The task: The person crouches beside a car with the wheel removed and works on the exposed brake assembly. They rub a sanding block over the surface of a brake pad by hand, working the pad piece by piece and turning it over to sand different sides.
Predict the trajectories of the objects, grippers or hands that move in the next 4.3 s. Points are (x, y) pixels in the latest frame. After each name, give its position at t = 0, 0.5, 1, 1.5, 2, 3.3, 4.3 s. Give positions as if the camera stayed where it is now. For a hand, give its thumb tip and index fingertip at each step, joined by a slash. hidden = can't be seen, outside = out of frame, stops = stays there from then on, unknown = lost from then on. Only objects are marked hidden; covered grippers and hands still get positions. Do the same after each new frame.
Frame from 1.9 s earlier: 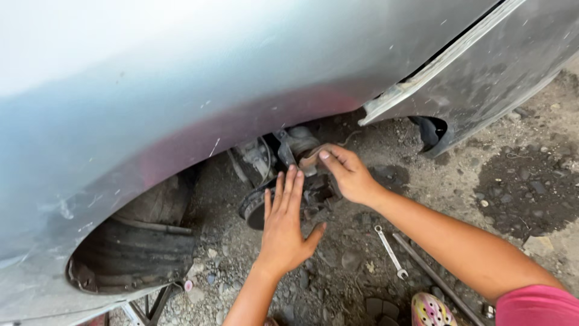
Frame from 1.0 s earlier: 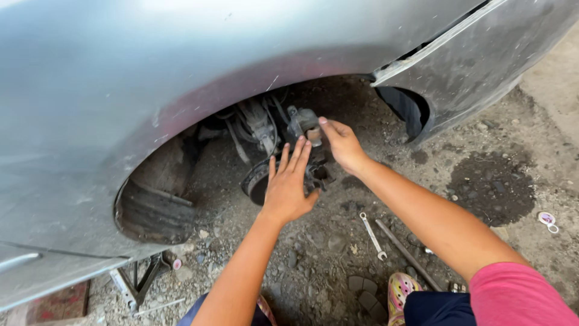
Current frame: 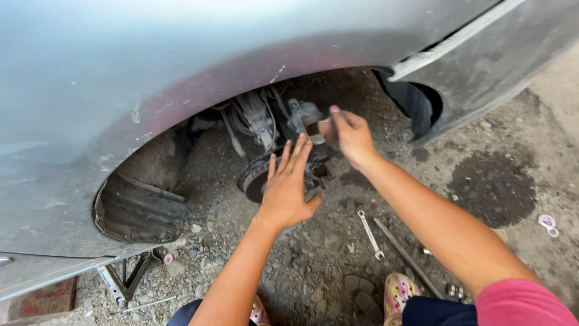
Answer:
brown sandpaper piece: (327, 129) (317, 135) (317, 134) (318, 133) (320, 136) (328, 142) (331, 141)
right hand: (336, 109)/(325, 124) (324, 117)/(313, 129) (324, 117)/(315, 130) (327, 108)/(320, 125) (324, 122)/(316, 137) (326, 131)/(317, 136) (333, 122)/(327, 134)

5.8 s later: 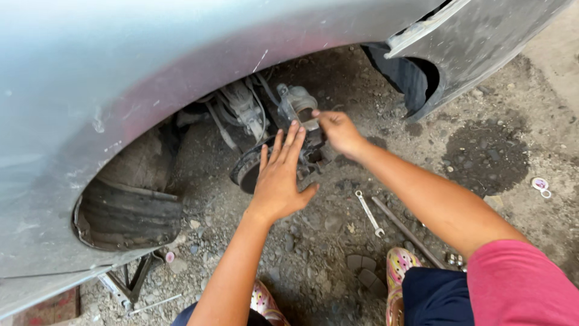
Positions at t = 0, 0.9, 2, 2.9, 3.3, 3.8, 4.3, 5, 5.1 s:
brown sandpaper piece: (320, 122) (318, 123) (338, 121) (321, 126) (347, 117) (323, 122) (323, 127) (351, 112) (356, 108)
right hand: (314, 105)/(312, 121) (313, 108)/(313, 127) (337, 93)/(332, 119) (314, 109)/(312, 130) (345, 86)/(343, 120) (319, 109)/(312, 120) (315, 112)/(309, 125) (351, 84)/(349, 112) (361, 80)/(352, 105)

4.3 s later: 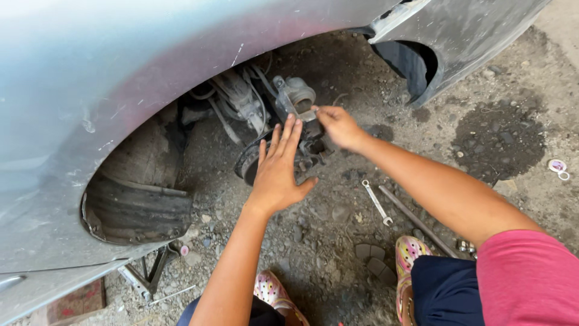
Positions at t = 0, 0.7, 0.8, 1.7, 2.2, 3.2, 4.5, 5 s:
brown sandpaper piece: (319, 118) (348, 100) (352, 96) (334, 90) (325, 98) (314, 74) (305, 71) (304, 60)
left hand: (314, 183)/(297, 119) (316, 182)/(297, 118) (316, 182)/(297, 119) (314, 187)/(298, 124) (316, 170)/(299, 115) (316, 173)/(298, 116) stops
right hand: (311, 102)/(306, 116) (347, 72)/(346, 100) (356, 68)/(348, 93) (336, 64)/(328, 89) (326, 68)/(325, 93) (308, 61)/(315, 53) (313, 60)/(313, 63) (310, 43)/(309, 46)

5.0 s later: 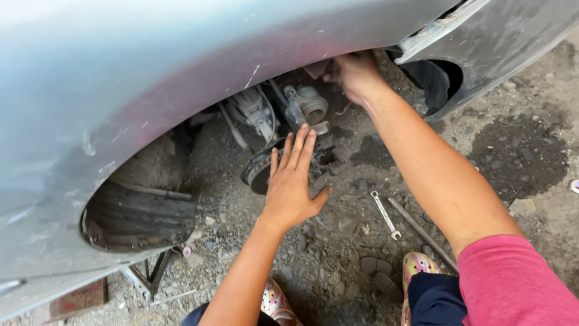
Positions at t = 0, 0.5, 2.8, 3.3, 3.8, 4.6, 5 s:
brown sandpaper piece: (317, 69) (306, 74) hidden (320, 90) (330, 79) (331, 65) (318, 86)
right hand: (324, 52)/(322, 55) (319, 64)/(319, 69) unknown

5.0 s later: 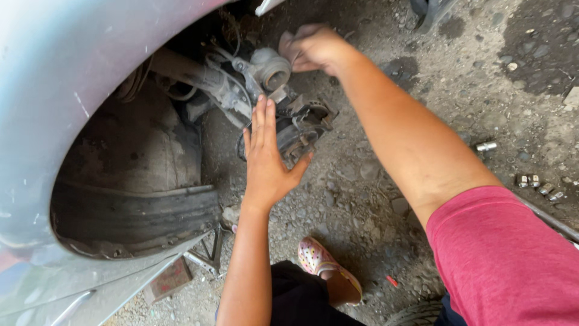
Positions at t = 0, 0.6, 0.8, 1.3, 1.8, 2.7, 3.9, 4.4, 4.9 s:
brown sandpaper piece: (288, 47) (301, 56) (271, 31) (237, 35) (288, 46) (276, 23) (265, 23) (254, 45) (252, 88)
left hand: (309, 155)/(266, 99) (308, 154)/(265, 98) (308, 154)/(265, 98) (309, 155)/(265, 99) (306, 154)/(263, 96) (305, 154)/(261, 96) (300, 157)/(257, 98) (297, 147)/(258, 104) (308, 147)/(262, 103)
right hand: (295, 39)/(292, 39) (301, 41)/(299, 41) (285, 8)/(280, 12) (254, 26)/(257, 15) (287, 42)/(295, 32) (266, 13)/outside (263, 18)/(260, 8) (260, 47)/(268, 37) (259, 84)/(267, 71)

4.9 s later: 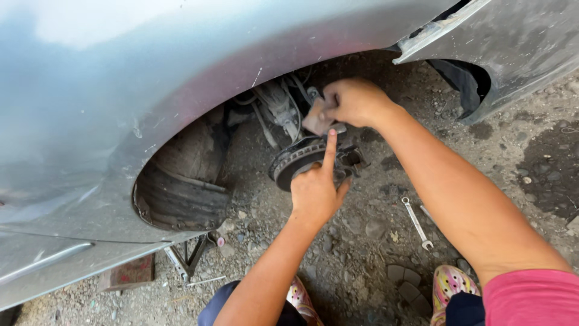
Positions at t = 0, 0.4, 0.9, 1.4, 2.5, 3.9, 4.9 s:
brown sandpaper piece: (318, 117) (338, 93) (324, 100) (327, 97) hidden hidden hidden
left hand: (350, 182)/(327, 132) (348, 186)/(326, 132) (345, 189)/(324, 133) (331, 172)/(312, 133) (286, 187)/(278, 166) (314, 235)/(311, 207) (302, 122)/(302, 112)
right hand: (327, 116)/(337, 108) (348, 88)/(348, 87) (330, 101)/(347, 101) (325, 99)/(340, 98) outside (334, 315)/(334, 311) (357, 115)/(352, 110)

